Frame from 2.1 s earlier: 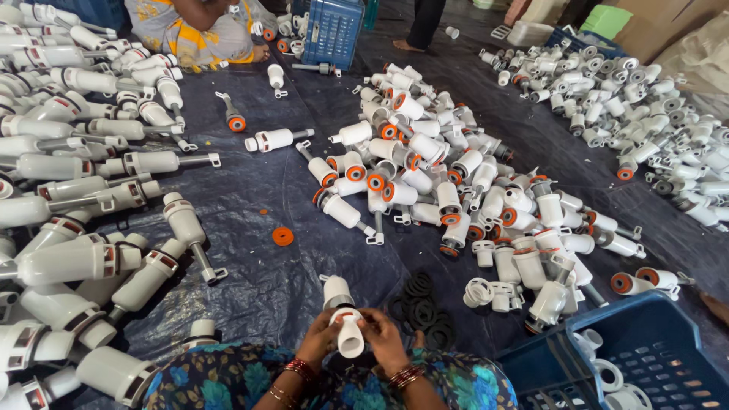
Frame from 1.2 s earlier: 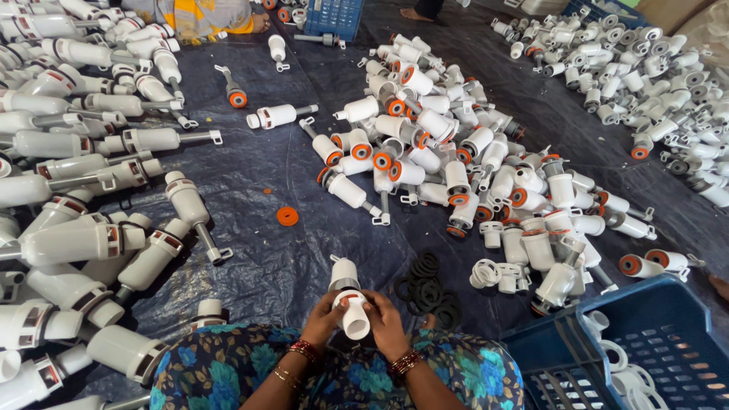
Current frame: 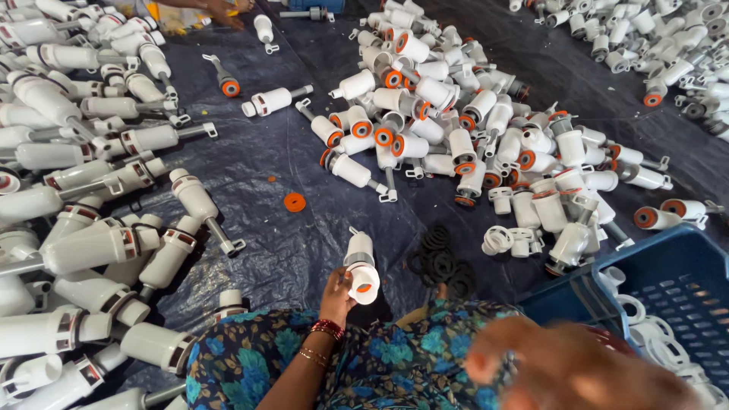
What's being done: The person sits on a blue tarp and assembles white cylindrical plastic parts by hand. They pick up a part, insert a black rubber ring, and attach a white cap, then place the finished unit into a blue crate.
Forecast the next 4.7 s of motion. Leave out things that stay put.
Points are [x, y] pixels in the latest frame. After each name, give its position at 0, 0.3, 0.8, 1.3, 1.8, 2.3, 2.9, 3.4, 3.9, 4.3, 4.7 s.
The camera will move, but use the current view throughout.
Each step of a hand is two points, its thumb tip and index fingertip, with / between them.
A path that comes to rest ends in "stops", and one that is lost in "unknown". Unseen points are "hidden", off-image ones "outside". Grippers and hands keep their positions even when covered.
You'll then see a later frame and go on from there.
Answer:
left hand: [348, 274]/[351, 268] [346, 276]/[349, 270] [349, 276]/[351, 270] [343, 264]/[344, 259] [347, 272]/[349, 268] [363, 294]/[365, 274] [364, 289]/[356, 269] [339, 270]/[346, 264] [348, 274]/[350, 266] stops
right hand: [547, 379]/[475, 343] [484, 368]/[442, 339] [359, 365]/[336, 342] [336, 404]/[320, 389] [342, 392]/[328, 383] [324, 388]/[313, 386] [331, 342]/[324, 346] [369, 275]/[369, 268] [376, 274]/[373, 265] stops

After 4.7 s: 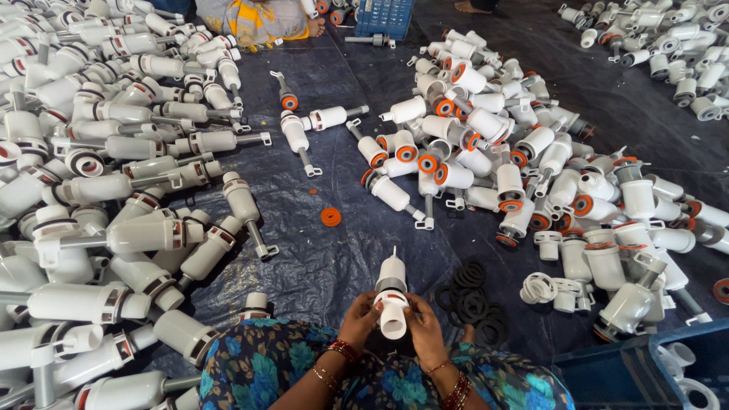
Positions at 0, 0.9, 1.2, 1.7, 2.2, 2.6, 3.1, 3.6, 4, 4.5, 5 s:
left hand: [379, 303]/[380, 296] [386, 310]/[389, 300] [385, 310]/[388, 302] [385, 312]/[388, 304] [374, 297]/[380, 293] [384, 308]/[387, 299] [380, 304]/[385, 295] [382, 306]/[387, 298] [381, 311]/[381, 299] [388, 320]/[386, 306] [387, 319]/[384, 307]
right hand: [404, 306]/[403, 296] [399, 311]/[399, 300] [398, 312]/[398, 301] [397, 314]/[397, 306] [400, 307]/[399, 303] [405, 307]/[407, 299] [405, 309]/[405, 301] [404, 307]/[406, 298] [396, 316]/[400, 303] [397, 320]/[399, 307] [398, 320]/[400, 311]

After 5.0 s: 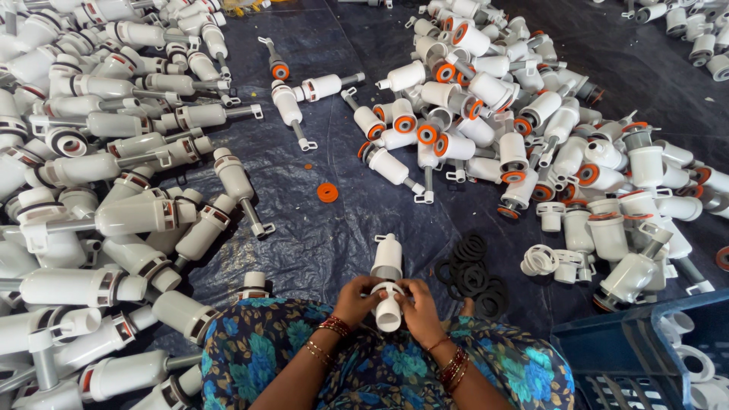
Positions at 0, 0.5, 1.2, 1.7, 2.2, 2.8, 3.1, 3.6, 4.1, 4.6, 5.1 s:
white plastic valve assembly with slotted cap: [387, 282] [386, 282] [383, 292] [378, 324] [380, 323] [383, 316] [386, 315] [384, 312] [383, 309] stops
left hand: [384, 292]/[381, 281] [383, 294]/[378, 282] [377, 300]/[372, 288] [378, 355]/[374, 335] [371, 360]/[376, 342] [370, 342]/[363, 326] [374, 348]/[371, 329] [380, 340]/[373, 313] [385, 350]/[369, 307] [390, 354]/[373, 304] [387, 347]/[374, 307]
right hand: [396, 294]/[398, 284] [390, 296]/[394, 283] [390, 307]/[395, 291] [380, 353]/[388, 338] [383, 358]/[386, 345] [385, 342]/[388, 329] [378, 342]/[382, 328] [389, 328]/[390, 315] [391, 329]/[392, 314] [395, 322]/[395, 307] [394, 322]/[392, 309]

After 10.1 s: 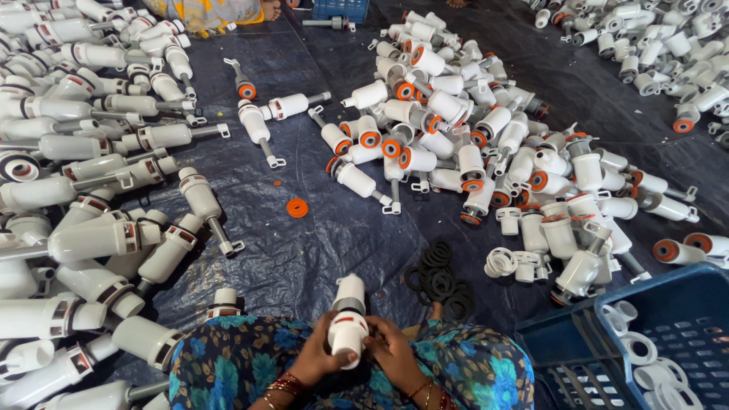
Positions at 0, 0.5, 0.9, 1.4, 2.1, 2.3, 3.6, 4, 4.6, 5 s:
white plastic valve assembly with slotted cap: [347, 319] [334, 288] [343, 283] [347, 289] [346, 291] [346, 291] [350, 294] [352, 288] [358, 307] [359, 300]
left hand: [356, 354]/[343, 311] [276, 267]/[319, 269] [285, 262]/[332, 266] [333, 279]/[329, 278] [340, 274]/[338, 269] [342, 276]/[336, 270] [353, 281]/[342, 272] [357, 289]/[342, 267] [368, 309]/[364, 286] [367, 300]/[363, 277]
right hand: [363, 341]/[363, 320] [357, 321]/[352, 270] [370, 305]/[372, 273] [357, 309]/[363, 269] [349, 315]/[359, 274] [351, 318]/[361, 275] [343, 321]/[356, 281] [340, 314]/[356, 280] [350, 348]/[344, 299] [352, 337]/[349, 288]

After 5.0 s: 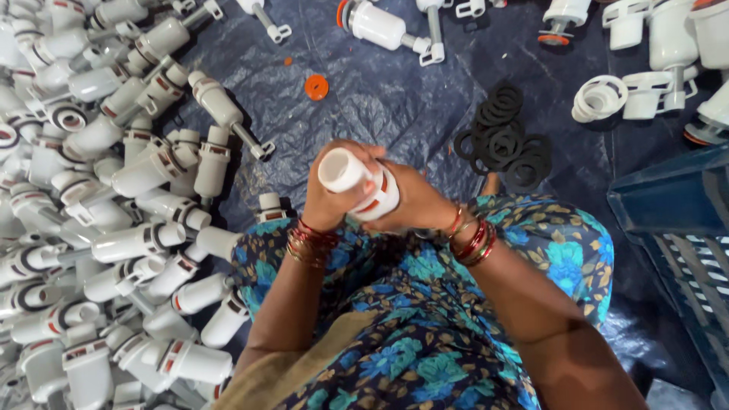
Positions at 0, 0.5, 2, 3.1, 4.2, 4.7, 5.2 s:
white plastic valve assembly with slotted cap: [367, 187] [367, 184] [361, 180] [362, 190] [339, 203] [341, 218] [366, 184]
left hand: [374, 187]/[365, 160] [369, 171]/[352, 156] [368, 174]/[350, 149] [379, 194]/[370, 177] [348, 199]/[330, 183] [354, 230]/[329, 207] [385, 193]/[362, 164]
right hand: [367, 230]/[357, 173] [361, 210]/[369, 165] [356, 209]/[365, 154] [357, 221]/[360, 167] [336, 229]/[348, 173] [349, 237]/[351, 184] [465, 141]/[492, 127]

